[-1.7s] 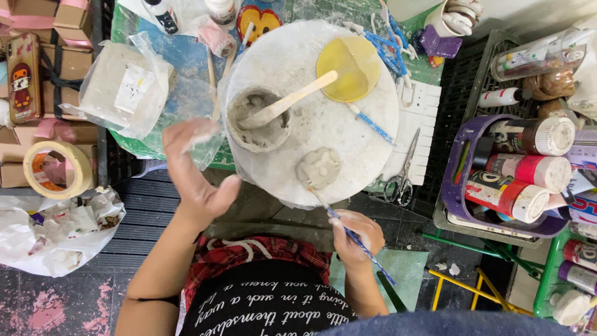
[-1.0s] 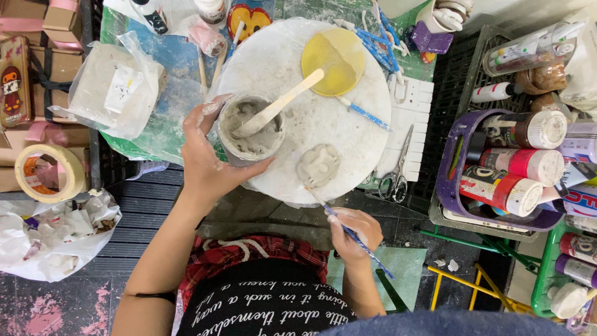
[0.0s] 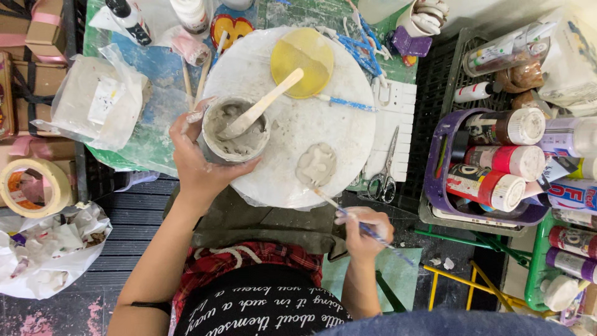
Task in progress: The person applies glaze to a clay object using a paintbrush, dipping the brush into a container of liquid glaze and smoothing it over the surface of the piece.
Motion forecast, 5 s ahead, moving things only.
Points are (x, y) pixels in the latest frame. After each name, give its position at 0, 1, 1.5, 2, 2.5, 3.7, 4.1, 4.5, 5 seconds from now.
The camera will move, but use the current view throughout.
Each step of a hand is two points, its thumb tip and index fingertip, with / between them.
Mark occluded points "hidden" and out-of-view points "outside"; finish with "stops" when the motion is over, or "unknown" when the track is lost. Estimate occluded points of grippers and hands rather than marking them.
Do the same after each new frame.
dark blue paintbrush: (364, 227) (352, 236) (370, 229) (376, 198) (385, 140) (392, 150) (479, 82) outside (397, 139)
wooden stirring stick: (262, 104) (263, 104) (263, 106) (263, 108) (265, 109) (266, 108) (270, 103) (265, 101) (269, 92)
left hand: (258, 154)/(197, 115) (260, 156)/(198, 117) (259, 157)/(198, 117) (260, 158)/(199, 116) (261, 160)/(201, 117) (261, 157)/(202, 114) (265, 153)/(204, 110) (264, 150)/(200, 103) (269, 152)/(212, 98)
right hand: (352, 212)/(358, 216) (345, 215)/(350, 222) (366, 215)/(373, 217) (374, 191)/(375, 189) (360, 142)/(354, 150) (375, 145)/(382, 139) (469, 68)/(468, 64) outside (399, 132)/(386, 139)

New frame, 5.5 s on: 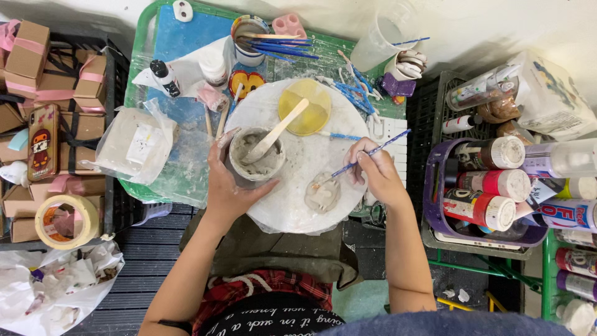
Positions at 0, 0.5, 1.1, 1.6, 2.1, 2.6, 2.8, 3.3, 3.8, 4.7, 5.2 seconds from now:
dark blue paintbrush: (366, 156) (371, 152) (361, 140) (355, 142) (383, 132) (389, 142) (379, 151) (376, 156) (389, 177) (314, 148) (356, 148)
cup of gray glaze: (256, 157) (256, 156) (256, 155) (256, 156) (255, 158) (255, 158) (258, 159) (257, 154) (250, 145) (245, 128) (259, 132)
wooden stirring stick: (277, 131) (278, 130) (278, 128) (277, 129) (275, 131) (277, 132) (280, 132) (280, 128) (271, 119) (264, 102) (283, 104)
round white turntable: (296, 155) (296, 155) (296, 155) (296, 155) (296, 155) (296, 155) (296, 155) (296, 155) (296, 155) (308, 151) (303, 154)
left hand: (277, 179)/(222, 136) (277, 179)/(226, 135) (277, 179)/(226, 134) (277, 179)/(226, 136) (275, 180)/(230, 135) (275, 178)/(226, 135) (276, 178)/(222, 134) (274, 174)/(218, 134) (268, 165)/(203, 123) (264, 149)/(199, 111) (280, 152)/(224, 110)
right hand: (361, 153)/(355, 160) (362, 150)/(358, 157) (353, 136)/(350, 145) (350, 141)/(349, 149) (378, 127)/(371, 135) (389, 134)/(381, 140) (374, 149)/(375, 149) (373, 151)/(372, 155) (379, 163)/(372, 158) (306, 158)/(310, 150) (334, 148)/(349, 151)

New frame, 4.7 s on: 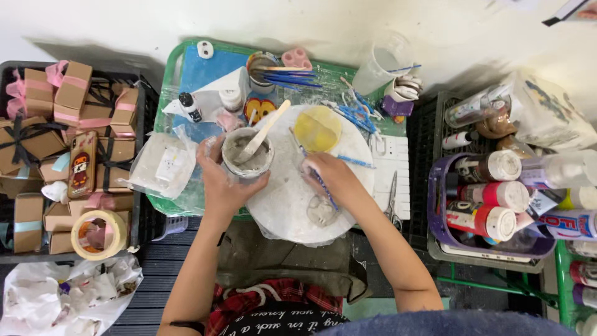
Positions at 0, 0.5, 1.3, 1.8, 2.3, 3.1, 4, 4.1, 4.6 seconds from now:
dark blue paintbrush: (313, 171) (353, 170) (374, 182) (368, 184) (387, 179) (353, 173) (355, 178) (355, 179) (355, 169)
cup of gray glaze: (247, 154) (261, 157) (272, 146) stops
wooden stirring stick: (263, 132) (281, 133) (295, 128) stops
left hand: (267, 173)/(209, 140) (282, 175)/(232, 138) (279, 192)/(280, 183) (296, 192)/(298, 182) (295, 188)/(294, 180) stops
right hand: (306, 180)/(310, 173) (333, 171)/(347, 173) (350, 177)/(365, 183) (353, 184)/(363, 184) (366, 173)/(378, 175) (341, 174)/(350, 173) (339, 179)/(351, 180) (340, 179)/(351, 181) (335, 172)/(351, 174)

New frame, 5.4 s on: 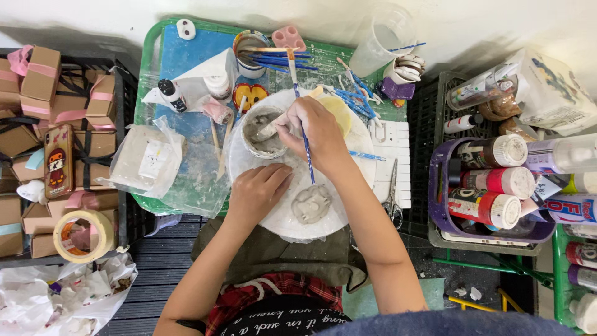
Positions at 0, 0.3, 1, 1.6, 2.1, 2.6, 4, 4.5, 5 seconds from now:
dark blue paintbrush: (301, 117) (300, 115) (317, 115) (330, 137) (345, 186) (358, 158) (369, 166) (375, 166) (374, 167)
wooden stirring stick: (274, 128) (274, 126) (290, 116) (294, 109) stops
left hand: (289, 177)/(287, 171) (290, 177)/(287, 171) (289, 179)/(288, 171) (291, 181)/(290, 174) (290, 176)/(288, 170) (290, 177)/(288, 171) (298, 178)/(305, 168) (318, 160)/(319, 159) (310, 159)/(320, 146)
right hand: (278, 128)/(298, 122) (275, 131)/(298, 123) (286, 125)/(313, 127) (311, 148)/(311, 139) (330, 189)/(343, 189) (336, 162)/(356, 162) (350, 161)/(365, 167) stops

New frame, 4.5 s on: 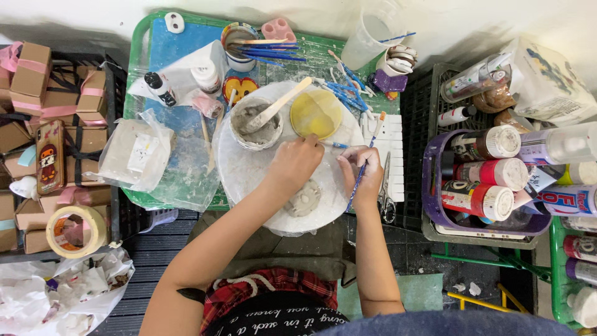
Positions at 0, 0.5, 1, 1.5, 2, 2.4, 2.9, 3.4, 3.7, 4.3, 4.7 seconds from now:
dark blue paintbrush: (366, 161) (365, 163) (292, 119) (305, 124) (408, 191) (377, 188) (341, 170) (324, 167) (316, 165) stops
left hand: (309, 157)/(310, 155) (299, 155)/(308, 142) (242, 127)/(239, 116) (246, 133)/(250, 122) (250, 179)/(265, 165) (237, 191)/(252, 188) (255, 190)/(265, 179) (282, 213)/(273, 183) (301, 220)/(288, 181) (299, 218)/(298, 182) (296, 214)/(294, 174)
right hand: (339, 157)/(358, 163) (340, 157)/(358, 162) (270, 118)/(294, 122) (285, 128)/(307, 126) (406, 184)/(391, 176) (378, 190)/(371, 182) (355, 184)/(359, 181) (344, 184)/(348, 181) (334, 184)/(340, 178) (331, 184)/(337, 178) (330, 187)/(333, 181)

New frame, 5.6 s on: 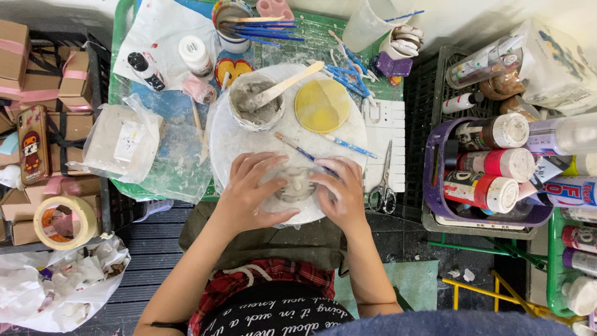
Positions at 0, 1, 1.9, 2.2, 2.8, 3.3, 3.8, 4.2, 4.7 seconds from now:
dark blue paintbrush: (308, 156) (308, 156) (308, 156) (308, 156) (295, 143) (338, 149) (270, 134) (262, 133) (262, 142)
light blue clay-stained brush: (350, 146) (350, 146) (350, 146) (350, 146) (350, 146) (350, 146) (350, 146) (350, 146) (335, 163)
left hand: (295, 209)/(284, 184) (295, 211)/(285, 182) (286, 201)/(277, 175) (268, 175)/(263, 170) (268, 174)/(263, 168) (264, 172)/(263, 162) (271, 183)/(261, 160) (254, 169)/(252, 155) (246, 173)/(242, 158)
right hand: (322, 185)/(313, 175) (317, 188)/(305, 172) (319, 180)/(313, 166) (329, 117)/(332, 108) (315, 150)/(316, 131) (335, 121)/(334, 108) (321, 138)/(319, 119) (348, 156)/(352, 140) (334, 172)/(336, 161)

